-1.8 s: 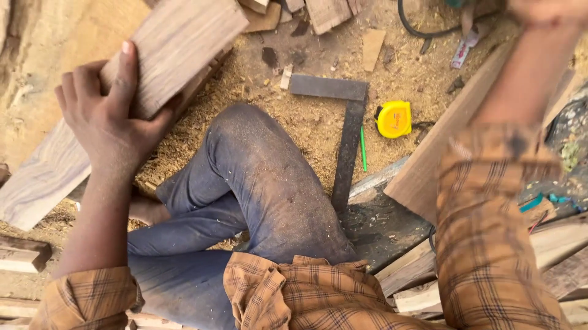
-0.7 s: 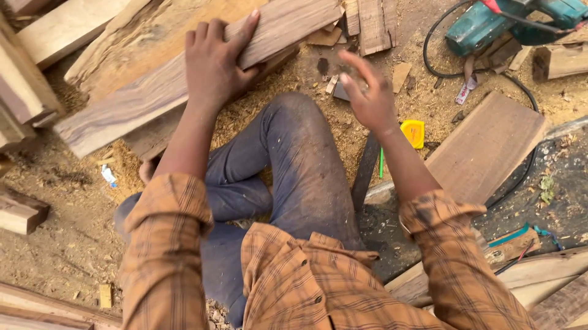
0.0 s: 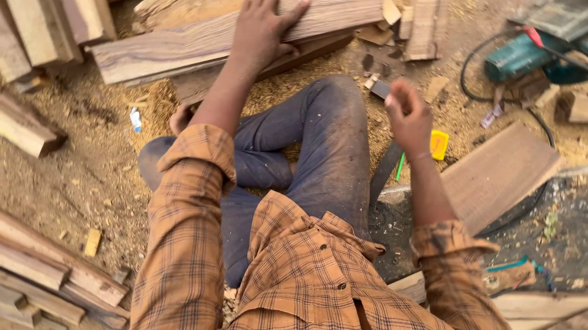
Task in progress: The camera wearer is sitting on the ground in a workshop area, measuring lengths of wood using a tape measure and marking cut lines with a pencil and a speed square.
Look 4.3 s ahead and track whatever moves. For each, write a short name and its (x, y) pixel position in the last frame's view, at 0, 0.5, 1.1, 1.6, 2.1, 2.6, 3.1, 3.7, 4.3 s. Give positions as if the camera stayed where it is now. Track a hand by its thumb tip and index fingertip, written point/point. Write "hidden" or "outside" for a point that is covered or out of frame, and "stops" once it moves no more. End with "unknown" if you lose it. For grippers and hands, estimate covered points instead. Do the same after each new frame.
wooden plank with purple-grey grain: (241, 39) (217, 44) (308, 32) stops
pinkish wooden plank with brown pitted marks: outside outside outside (550, 287) (565, 293) (395, 123) (307, 154) (272, 150) (269, 161)
metal try square: (390, 156) (390, 156) (390, 156) (390, 156) (390, 156) (390, 156) (390, 156) (390, 156) (418, 140)
left hand: (297, 52)/outside (258, 66)/(231, 5) (145, 60)/(129, 56) unknown
right hand: (389, 99)/(391, 89) (366, 38)/(378, 18) (537, 204)/(584, 207) (511, 273)/(541, 301) (518, 253)/(570, 273) (376, 143)/(413, 104) (252, 182)/(238, 152) (391, 158)/(421, 147) (393, 171)/(398, 167)

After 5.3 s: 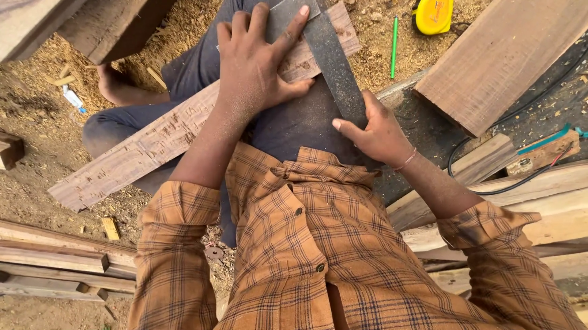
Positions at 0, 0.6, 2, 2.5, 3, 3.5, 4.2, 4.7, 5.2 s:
pinkish wooden plank with brown pitted marks: (210, 115) (207, 113) (199, 122) (203, 122) (206, 121) (205, 124) (210, 111) (200, 91) (126, 74)
metal try square: (326, 50) (330, 56) (315, 62) (317, 62) (313, 60) (307, 54) (409, 49) (336, 26) (336, 26)
green pencil: (394, 48) (390, 39) (362, 66) (348, 25) (345, 16) (388, 90) (427, 105) (401, 56) (295, 117)
left hand: (307, 83)/(305, 11) (303, 78)/(314, 31) (294, 81)/(307, 36) (297, 82)/(307, 34) (296, 81)/(306, 33) (299, 92)/(298, 32) (223, 84)/(203, 67) (195, 117)/(152, 120) outside
right hand: (340, 121)/(351, 98) (386, 38)/(399, 29) (355, 57)/(351, 50) (332, 21)/(338, 15) (333, 19)/(341, 7) (370, 89)/(368, 89) (394, 81)/(407, 93) (388, 41)/(401, 37) (288, 106)/(274, 98)

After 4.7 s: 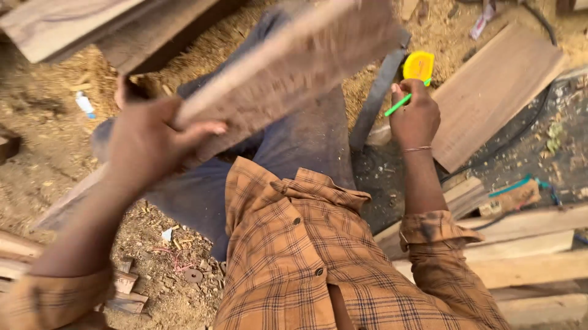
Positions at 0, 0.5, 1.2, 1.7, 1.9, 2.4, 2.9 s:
pinkish wooden plank with brown pitted marks: (221, 105) (148, 81) (250, 132) (265, 126) stops
green pencil: (405, 99) (332, 133) (451, 25) (477, 46) (503, 49) (248, 177) (220, 164)
yellow tape measure: (418, 67) (418, 67) (418, 67) (458, 51) (482, 50) (224, 184) (218, 195)
left hand: (223, 127)/(179, 125) (4, 8)/(40, 7) (183, 160)/(214, 141) (218, 178)/(220, 177) (243, 174)/(242, 170) (259, 167)/(246, 142) (228, 188)/(224, 169)
right hand: (393, 86)/(404, 84) (312, 128)/(296, 120) (430, 11)/(420, 26) (457, 54)/(462, 47) (463, 58)/(496, 35) (249, 200)/(216, 145) (226, 190)/(228, 160)

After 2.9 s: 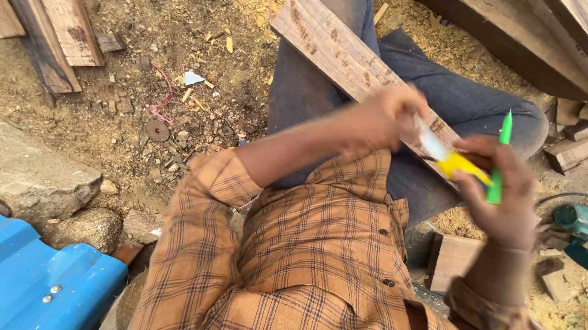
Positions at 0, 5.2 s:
green pencil: (501, 158) (524, 246)
right hand: (478, 178)/(489, 156) (526, 237)/(525, 233)

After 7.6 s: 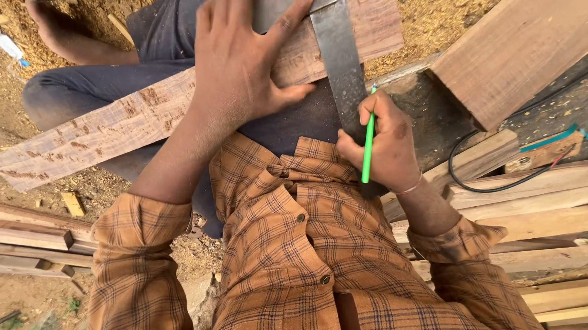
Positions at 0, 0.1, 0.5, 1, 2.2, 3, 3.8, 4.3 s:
pinkish wooden plank with brown pitted marks: (202, 99) (204, 96) (201, 101) (196, 101) (199, 102) (200, 108) (175, 98) outside
metal try square: (340, 55) (341, 53) (340, 53) (337, 55) (337, 62) (336, 68) outside outside
green pencil: (369, 136) (374, 130) (375, 124) (373, 114) (378, 54) (399, 99) (452, 23) outside
left hand: (297, 89)/outside (296, 86)/outside (296, 87)/(304, 8) (296, 89)/(303, 12) (295, 92)/(301, 11) (296, 100)/(303, 19) (235, 109)/(216, 42) outside
right hand: (348, 129)/(372, 117) (342, 131)/(369, 118) (340, 132)/(364, 122) (337, 133)/(361, 122) (376, 56)/(373, 49) (374, 121)/(367, 109) (446, 8)/(451, 5) outside

